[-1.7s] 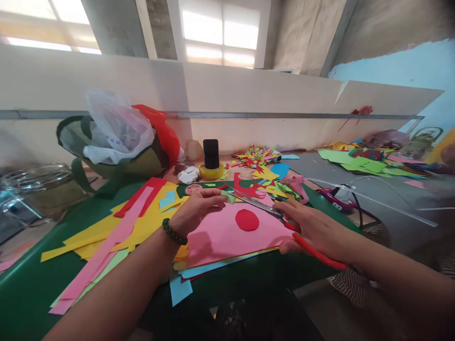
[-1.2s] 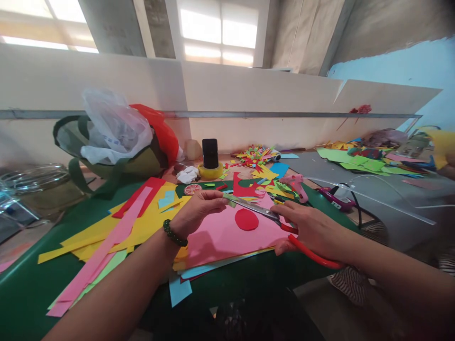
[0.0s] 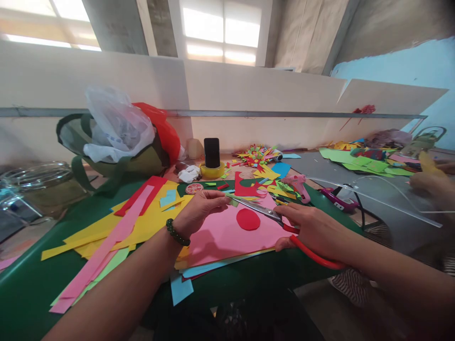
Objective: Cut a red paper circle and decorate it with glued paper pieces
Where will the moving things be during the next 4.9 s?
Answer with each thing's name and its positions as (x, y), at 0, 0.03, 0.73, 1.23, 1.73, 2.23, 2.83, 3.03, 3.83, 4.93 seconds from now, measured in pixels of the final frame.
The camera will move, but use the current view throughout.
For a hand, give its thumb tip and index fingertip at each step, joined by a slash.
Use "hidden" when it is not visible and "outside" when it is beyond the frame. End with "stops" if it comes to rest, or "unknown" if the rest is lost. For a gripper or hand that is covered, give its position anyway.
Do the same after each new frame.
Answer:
red-handled scissors: (284, 224) (284, 224) (282, 225) (285, 211) (286, 215) (262, 209) (262, 209) (262, 209) (262, 209) hidden
small green paper piece: (232, 201) (232, 201) (233, 203) (228, 201) (211, 190) (214, 193) (214, 185) (210, 185) (210, 185) hidden
small red paper strip: (223, 187) (223, 187) (223, 187) (223, 187) (223, 187) (223, 187) hidden hidden (222, 179) (218, 195)
left hand: (235, 200)/(229, 201) (235, 200)/(229, 201) (235, 203)/(230, 204) (231, 199)/(225, 200) (219, 194)/(215, 196) (224, 197)/(211, 203) (214, 188)/(210, 185) (203, 178)/(198, 177) (210, 180)/(208, 185) (222, 192)/(218, 200)
right hand: (270, 242)/(270, 214) (270, 242)/(270, 214) (270, 243)/(270, 215) (275, 216)/(278, 209) (289, 216)/(279, 209) (265, 201)/(258, 199) (217, 187)/(218, 186) (219, 194)/(220, 195) (223, 173)/(221, 175) (215, 186)/(216, 188)

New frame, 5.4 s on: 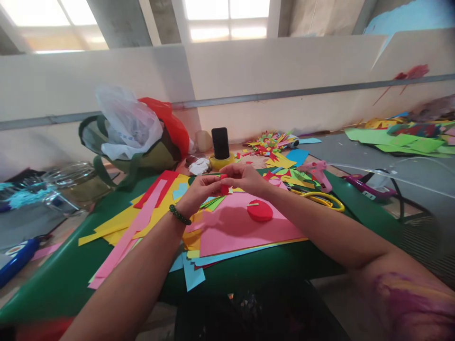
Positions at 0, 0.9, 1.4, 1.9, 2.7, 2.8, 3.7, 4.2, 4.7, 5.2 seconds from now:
small red paper strip: (224, 185) (228, 185) (226, 186) (226, 186) (217, 178) (218, 178) (218, 182) (223, 175) (217, 169) (224, 172)
right hand: (220, 181)/(221, 176) (224, 177)/(228, 172) (224, 177)/(227, 171) (224, 177)/(225, 172) (219, 203)/(212, 172) (218, 200)/(213, 172) (216, 199)/(214, 185) (221, 181)/(224, 178) (219, 187)/(219, 187) (220, 178)/(225, 181)

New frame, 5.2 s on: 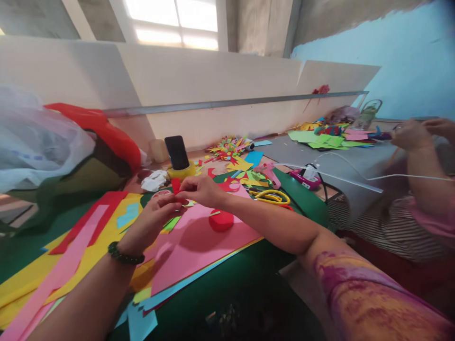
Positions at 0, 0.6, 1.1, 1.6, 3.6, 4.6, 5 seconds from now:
small red paper strip: (176, 188) (176, 187) (181, 185) (187, 185) (186, 191) (189, 194) (189, 194)
right hand: (173, 195)/(180, 197) (173, 198)/(181, 190) (175, 197)/(175, 182) (177, 195)/(176, 185) unknown

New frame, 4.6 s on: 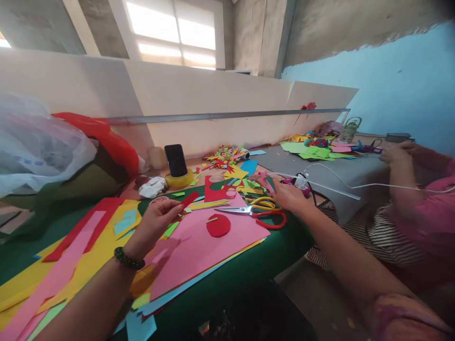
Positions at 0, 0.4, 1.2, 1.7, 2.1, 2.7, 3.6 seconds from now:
right hand: (271, 192)/(273, 180) (267, 193)/(263, 178) (171, 183)/(175, 173) (181, 183)/(182, 186) (181, 199)/(183, 188) stops

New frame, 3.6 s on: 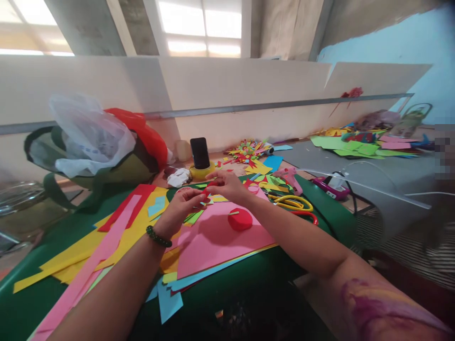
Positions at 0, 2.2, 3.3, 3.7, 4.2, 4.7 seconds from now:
right hand: (206, 191)/(206, 181) (284, 188)/(285, 180) (204, 189)/(206, 176) (206, 196)/(207, 180) (229, 196)/(228, 181) (202, 182)/(205, 180)

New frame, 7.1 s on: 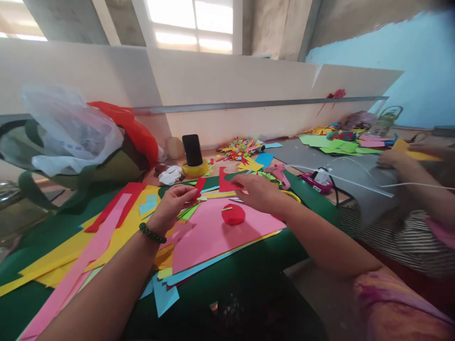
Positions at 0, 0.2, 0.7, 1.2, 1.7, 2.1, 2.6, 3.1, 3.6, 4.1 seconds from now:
red-handled scissors: (270, 204) (270, 204) (280, 195) (281, 201) (254, 223) (252, 224) (249, 225) (255, 200) (218, 204) (258, 220)
small red paper strip: (199, 187) (203, 189) (203, 186) (200, 187) (208, 192) (214, 196) (213, 198) (212, 204) stops
left hand: (204, 190)/(198, 194) (207, 192)/(202, 196) (207, 192)/(202, 195) (205, 191)/(200, 194) (210, 195)/(208, 201) (213, 202)/(214, 203) (214, 203)/(214, 203) (218, 204)/(214, 209) (218, 207)/(215, 210) (213, 207)/(210, 206)
right hand: (237, 193)/(230, 187) (274, 205)/(267, 197) (280, 199)/(271, 181) (274, 214)/(265, 192) (248, 233)/(241, 216) (246, 233)/(246, 231) (244, 232)/(243, 229) (246, 206)/(245, 194) (213, 204)/(216, 190) (248, 242)/(245, 204)

